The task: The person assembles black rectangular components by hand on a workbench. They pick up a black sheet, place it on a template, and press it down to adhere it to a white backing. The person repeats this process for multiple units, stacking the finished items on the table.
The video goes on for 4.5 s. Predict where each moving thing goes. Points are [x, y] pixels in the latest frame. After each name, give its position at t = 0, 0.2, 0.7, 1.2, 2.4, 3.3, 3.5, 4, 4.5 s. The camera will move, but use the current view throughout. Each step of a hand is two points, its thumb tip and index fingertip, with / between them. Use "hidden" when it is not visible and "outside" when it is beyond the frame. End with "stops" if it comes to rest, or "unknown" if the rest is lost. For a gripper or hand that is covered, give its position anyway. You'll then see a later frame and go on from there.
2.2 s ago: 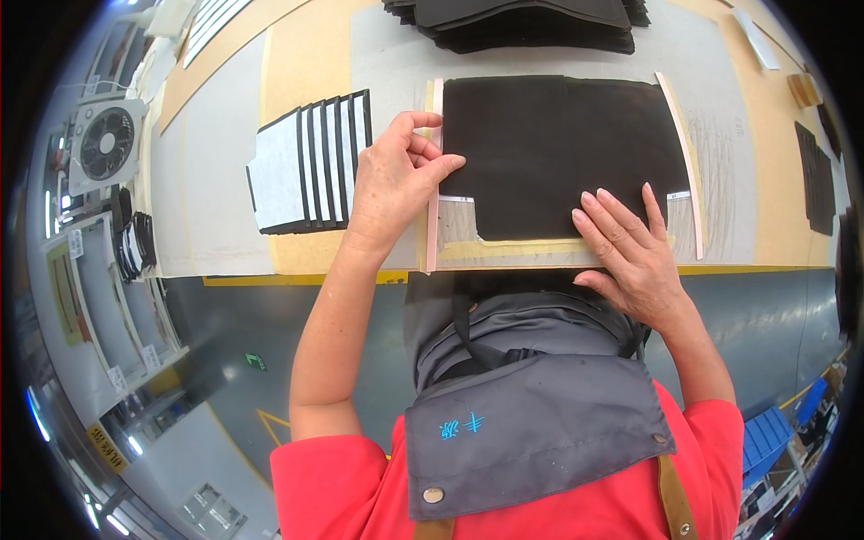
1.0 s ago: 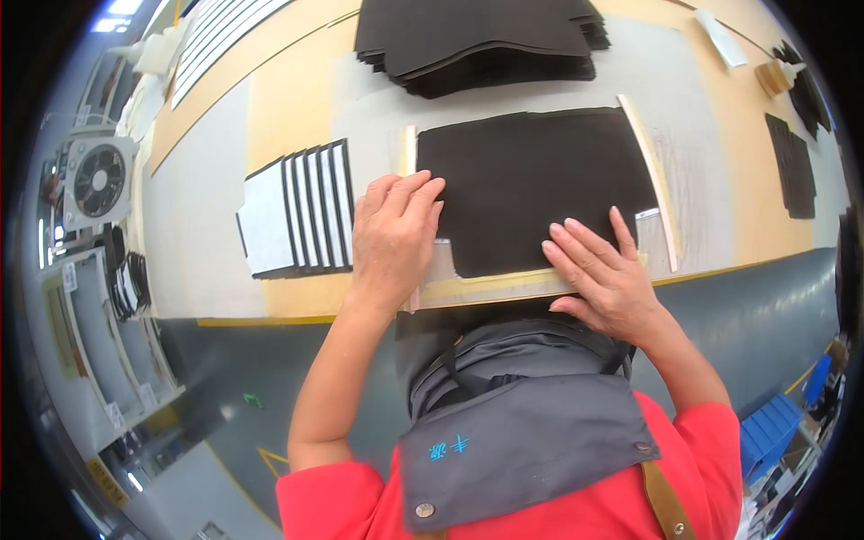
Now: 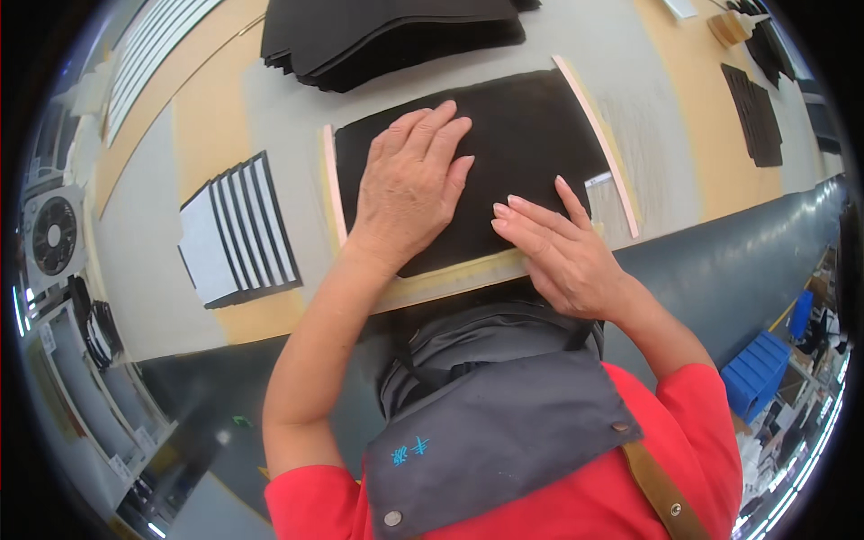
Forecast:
left hand: [464, 162]/[467, 119] [480, 185]/[465, 122] [483, 200]/[465, 122] [478, 227]/[449, 165] [413, 260]/[398, 198] [549, 172]/[581, 154] [549, 172]/[580, 153] [532, 247]/[508, 169] [452, 252]/[405, 181]
right hand: [530, 260]/[500, 222] [545, 250]/[505, 223] [539, 253]/[498, 237] [551, 249]/[508, 234] [519, 263]/[491, 242] [507, 273]/[487, 246] [509, 273]/[488, 247] [534, 259]/[504, 240] [540, 259]/[499, 236]

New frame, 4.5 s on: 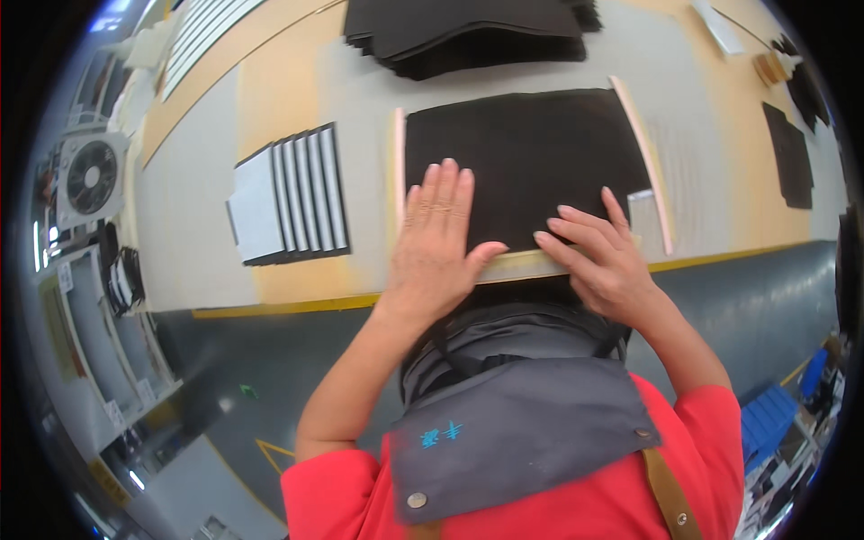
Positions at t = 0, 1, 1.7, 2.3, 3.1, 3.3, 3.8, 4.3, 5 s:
left hand: [497, 245]/[464, 171] [523, 150]/[528, 111] [472, 114]/[480, 92] [556, 286]/[563, 220] [543, 324]/[555, 254] [519, 321]/[545, 278] [508, 132]/[505, 93] [525, 161]/[519, 102] [436, 122]/[378, 74]
right hand: [579, 264]/[544, 236] [580, 267]/[545, 241] [587, 265]/[551, 237] [571, 186]/[542, 144] [517, 143]/[492, 98] [511, 141]/[486, 94] [533, 181]/[503, 135] [602, 158]/[593, 130] [594, 103]/[603, 95]

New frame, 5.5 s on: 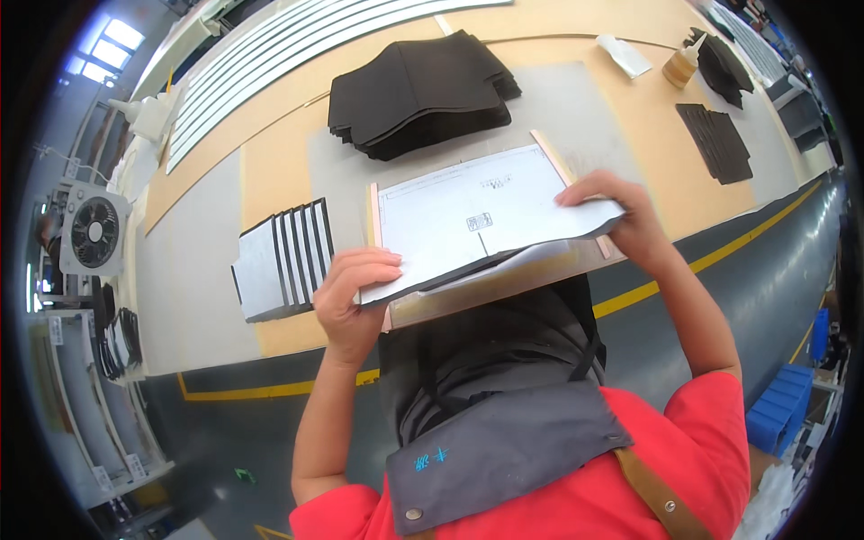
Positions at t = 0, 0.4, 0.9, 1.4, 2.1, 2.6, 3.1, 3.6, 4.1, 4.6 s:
wide black joined panel with white backing: [493, 259] [482, 280] [478, 265] [419, 76] [422, 90] stops
black half panel with white backing: [728, 146] [728, 146] [728, 146] [728, 146] [725, 146] [721, 154] [764, 123] [525, 178] [514, 195] [518, 202]
left hand: [402, 274]/[391, 269] [401, 317]/[416, 315] [376, 283]/[391, 263] [336, 81]/[333, 81] [540, 371]/[555, 361] [511, 263]/[524, 243] [496, 263]/[501, 242] [453, 208]/[479, 198] [497, 228]/[497, 188] [530, 207]/[540, 178]
right hand: [578, 220]/[568, 203] [577, 271]/[561, 273] [579, 237]/[561, 222] [475, 39]/[484, 49] [743, 158]/[746, 159] [730, 154]/[737, 156] [778, 125]/[786, 118] [568, 175]/[571, 155] [558, 212]/[563, 180] [560, 255]/[563, 221]

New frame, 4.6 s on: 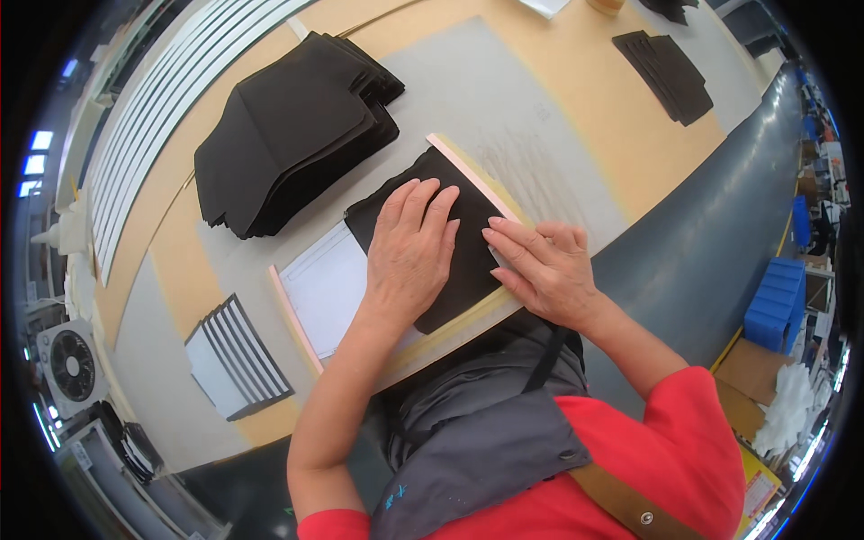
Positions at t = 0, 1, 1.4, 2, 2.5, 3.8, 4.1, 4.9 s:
left hand: [449, 226]/[451, 190] [446, 222]/[450, 185] [450, 214]/[449, 174] [446, 216]/[448, 176] [448, 216]/[450, 177] [472, 215]/[451, 173] [487, 212]/[455, 162] [208, 377]/[203, 376]
right hand: [499, 271]/[492, 235] [505, 278]/[495, 241] [501, 279]/[496, 244] [503, 278]/[494, 243] [501, 278]/[496, 245] outside [544, 517]/[526, 520] [460, 436]/[431, 421]

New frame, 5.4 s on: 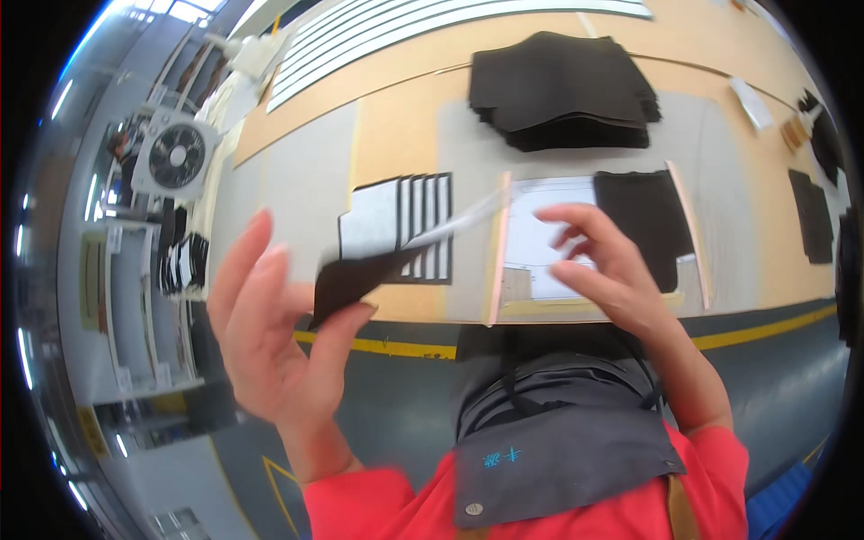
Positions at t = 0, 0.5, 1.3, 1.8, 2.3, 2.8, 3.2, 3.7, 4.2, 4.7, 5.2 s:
black half panel with white backing: [645, 225] [645, 225] [645, 225] [645, 225] [645, 225] [645, 225] [627, 232] stops
black half panel with white backing: [398, 254] [530, 248] [565, 253] [564, 365] [561, 329] [559, 232] [541, 226] [552, 228] stops
left hand: [363, 299]/[272, 249] [513, 295]/[504, 267] [524, 297]/[516, 254] [447, 396]/[529, 340] [515, 338]/[514, 286] [542, 262]/[528, 239] [520, 250]/[512, 231] [532, 245]/[523, 231] stops
right hand: [553, 272]/[543, 217] [567, 292]/[577, 275] [614, 303]/[612, 220] [598, 368]/[619, 341] [599, 340]/[603, 315] [617, 279]/[629, 229] [643, 303]/[642, 253] [639, 308]/[638, 260] stops

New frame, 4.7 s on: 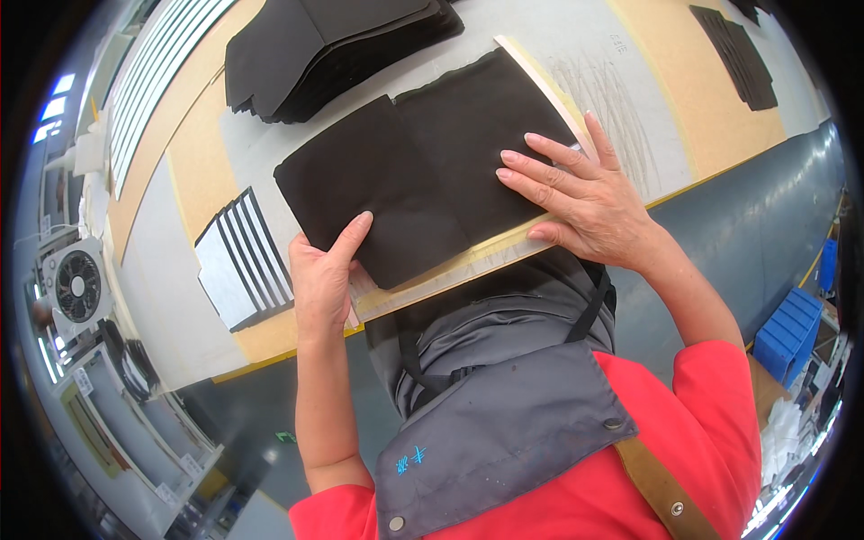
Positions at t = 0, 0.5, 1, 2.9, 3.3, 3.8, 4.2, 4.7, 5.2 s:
black half panel with white backing: [479, 142] [480, 141] [480, 140] [474, 156] [466, 157] stops
left hand: [365, 214]/[357, 201] [367, 214]/[357, 200] [367, 211]/[361, 201] [374, 209]/[368, 198] [348, 228]/[337, 201] [351, 221]/[331, 202] stops

